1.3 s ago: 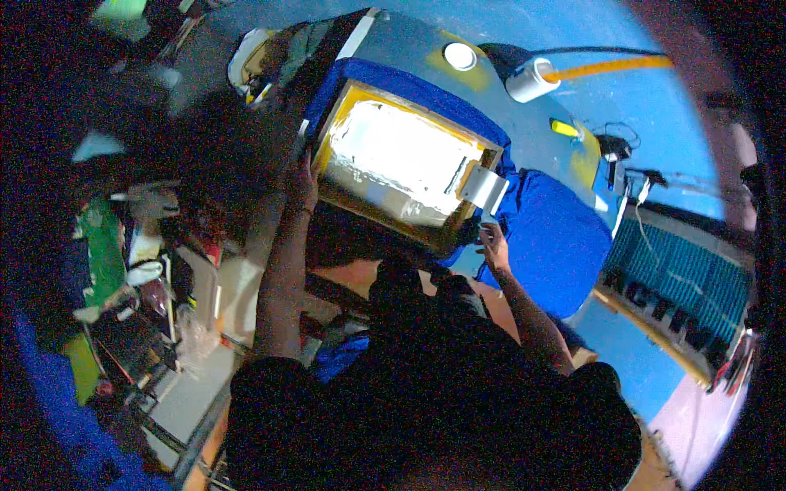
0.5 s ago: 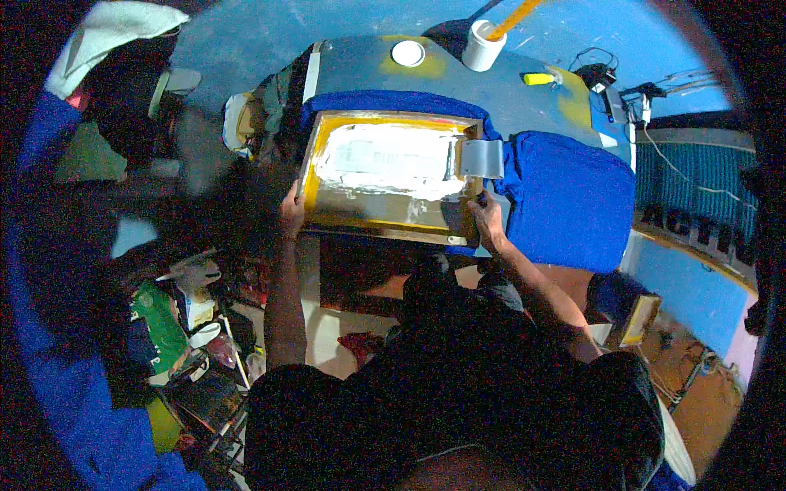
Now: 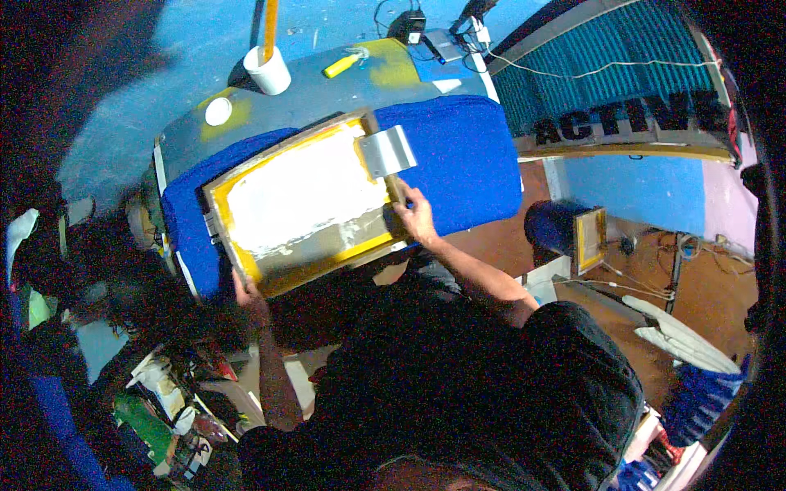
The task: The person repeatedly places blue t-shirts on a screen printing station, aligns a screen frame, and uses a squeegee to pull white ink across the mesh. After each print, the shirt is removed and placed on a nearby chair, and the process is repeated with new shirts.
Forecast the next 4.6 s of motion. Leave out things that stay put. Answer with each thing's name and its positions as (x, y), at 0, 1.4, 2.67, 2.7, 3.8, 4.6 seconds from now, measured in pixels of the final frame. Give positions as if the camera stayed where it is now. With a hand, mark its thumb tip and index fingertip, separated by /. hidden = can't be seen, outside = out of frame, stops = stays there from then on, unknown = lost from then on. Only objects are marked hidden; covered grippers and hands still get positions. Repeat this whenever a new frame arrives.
metal-handled squeegee: (387, 151) (387, 151) (387, 151) (387, 151) (397, 157) (277, 192)
left hand: (249, 275)/(237, 265) (253, 263)/(239, 251) (258, 263)/(243, 251) (258, 263)/(243, 251) (250, 260)/(240, 244) (259, 259)/(247, 242)
right hand: (398, 205)/(399, 182) (403, 203)/(408, 178) (421, 189)/(422, 179) (428, 183)/(429, 179) (411, 164)/(386, 170) (292, 199)/(277, 206)

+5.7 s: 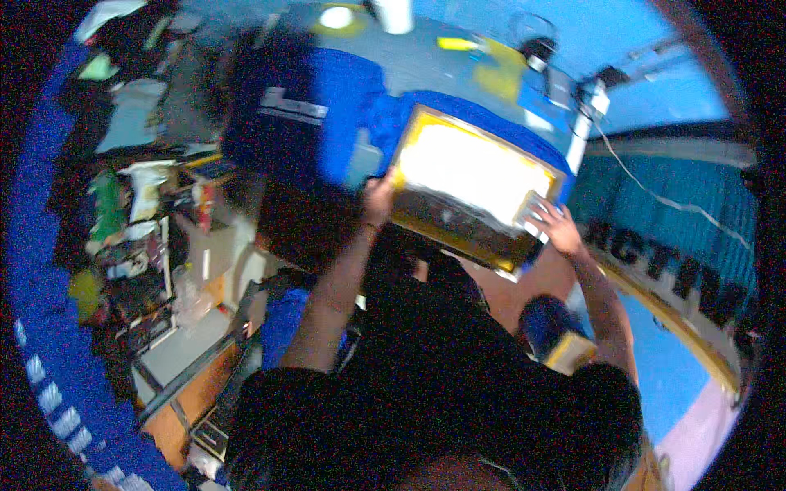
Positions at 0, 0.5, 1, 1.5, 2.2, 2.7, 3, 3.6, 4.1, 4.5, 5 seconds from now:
metal-handled squeegee: (536, 215) (543, 222) (560, 225) stops
blue t-shirt with white logo: (301, 113) (301, 113) (295, 112) (303, 114) (292, 112) (279, 118) (247, 139) (178, 164) (228, 94) (267, 92) (277, 113)
left hand: (390, 175)/(395, 178) (380, 189)/(380, 175) (238, 128)/(233, 124) (250, 122)/(245, 121) (241, 115)/(238, 116) (224, 112)/(223, 112) (191, 128)/(193, 121) (142, 144)/(141, 139) (179, 64)/(179, 62) (225, 99)/(224, 98) (232, 126)/(233, 123)
right hand: (545, 227)/(526, 215) (487, 198)/(487, 189) (377, 150)/(390, 152) (395, 151)/(398, 156) (371, 138)/(380, 143) (368, 140)/(374, 147) (355, 157)/(362, 158) (318, 175)/(307, 166) (380, 68)/(382, 57) (366, 121)/(370, 120) (357, 144)/(361, 136)

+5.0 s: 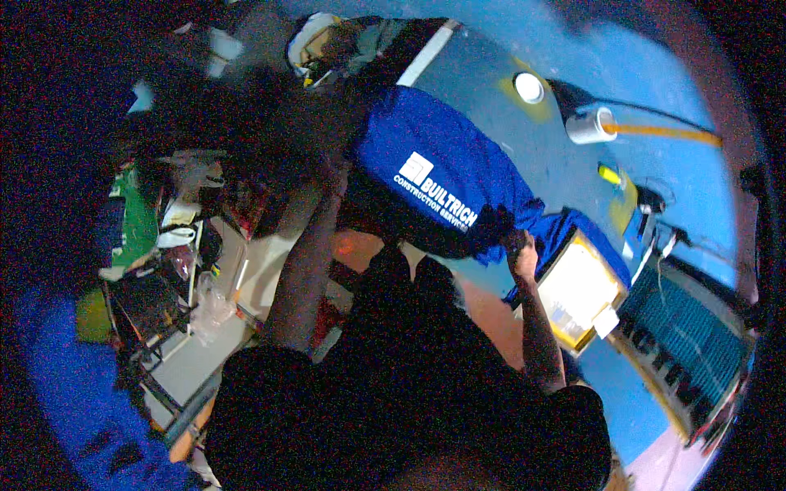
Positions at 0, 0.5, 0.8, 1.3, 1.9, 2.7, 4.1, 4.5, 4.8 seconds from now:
blue t-shirt with white logo: (437, 184) (442, 185) (437, 185) (426, 226) (222, 342) outside outside outside outside
left hand: (345, 160)/(346, 155) (367, 160)/(365, 154) (368, 156)/(365, 149) (339, 201)/(332, 191) (205, 357)/(194, 353) outside outside outside outside
right hand: (508, 245)/(510, 236) (419, 116)/(423, 94) (408, 125)/(417, 99) (359, 141)/(357, 107) (198, 292)/(180, 267) outside outside outside outside

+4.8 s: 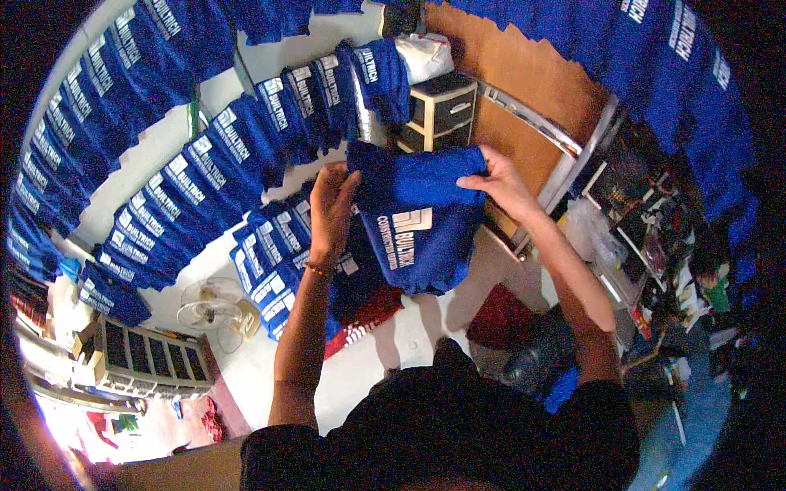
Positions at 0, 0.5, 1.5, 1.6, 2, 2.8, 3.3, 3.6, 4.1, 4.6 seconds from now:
blue t-shirt with white logo: (415, 221) (461, 123) (413, 60) (412, 62) (416, 88) (408, 74) stops
left hand: (357, 176)/(351, 174) (422, 59)/(417, 58) (376, 8)/(374, 9) (373, 11)/(372, 13) (363, 38)/(360, 40) (445, 243)/(440, 241) (507, 288)/(498, 294) (540, 289)/(537, 295) (607, 283)/(607, 285) (565, 378)/(575, 387)
right hand: (458, 182)/(456, 162) (491, 66)/(488, 54) (417, 9)/(422, 3) (411, 12)/(413, 5) (399, 34)/(402, 23) (434, 56)/(424, 62) (434, 183)/(430, 190) (514, 285)/(518, 295) (551, 342)/(553, 351) (422, 414)/(421, 418)

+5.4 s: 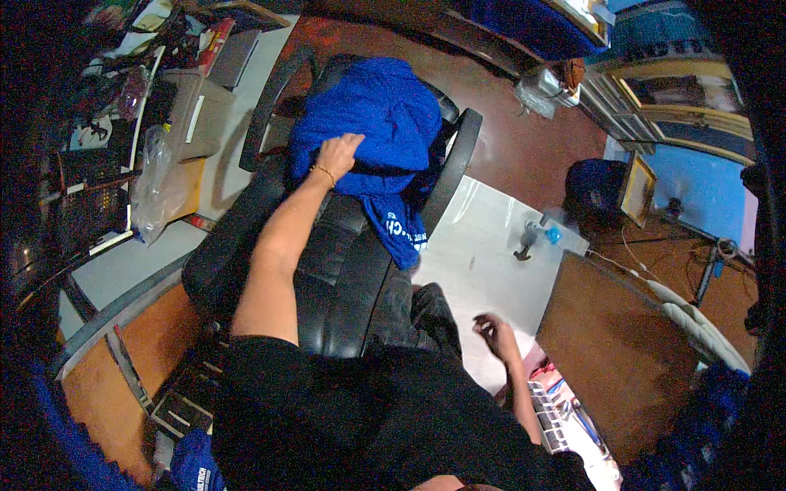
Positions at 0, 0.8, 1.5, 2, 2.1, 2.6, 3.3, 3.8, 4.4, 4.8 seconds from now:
bundle of blue t-shirts: (366, 126) (373, 115) (374, 109) (357, 121) (349, 124) (309, 141) (323, 175) (321, 171) (385, 117) (512, 39)
left hand: (349, 152)/(363, 136) (347, 156)/(325, 151) (347, 134)/(322, 139) (307, 133)/(297, 132) (290, 138)/(272, 142) (205, 210)/(194, 208) (237, 232)/(230, 222) (248, 259)/(238, 253) (394, 183)/(357, 50) (472, 169)/(420, 69)
right hand: (475, 328)/(477, 320) (401, 120)/(402, 122) (353, 129)/(348, 122) (403, 132)/(418, 126) (394, 138)/(408, 133) (374, 107)/(378, 109) (376, 149)/(393, 138) (426, 74)/(423, 74) (511, 83)/(486, 63) outside

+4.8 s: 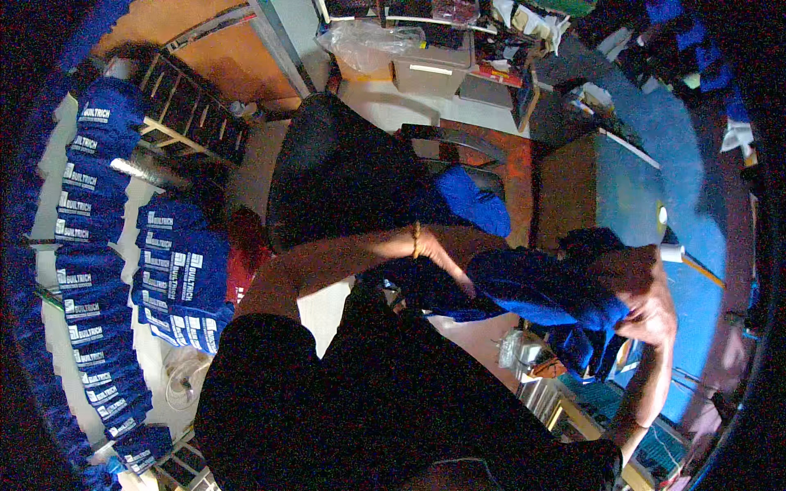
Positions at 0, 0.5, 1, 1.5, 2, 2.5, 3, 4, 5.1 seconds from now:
bundle of blue t-shirts: (547, 292) (567, 219) (395, 61) (320, 166) (310, 162) (315, 149) (316, 149) (304, 147) (312, 143)
plain blue t-shirt: hidden hidden hidden hidden hidden (301, 122) (303, 123) (302, 121) (358, 112)
left hand: (469, 297)/(514, 252) (492, 254)/(490, 222) (382, 136)/(375, 115) (290, 174)/(280, 167) (289, 165)/(279, 158) (294, 145)/(293, 146) (284, 139)/(291, 145) (289, 143)/(283, 140) (355, 160)/(342, 130)
right hand: (608, 336)/(598, 294) (645, 187)/(633, 165) outside (331, 205)/(330, 187) (302, 183)/(305, 179) (288, 133)/(296, 131) (305, 135)/(309, 135) (327, 119)/(328, 118) (383, 100)/(394, 99)

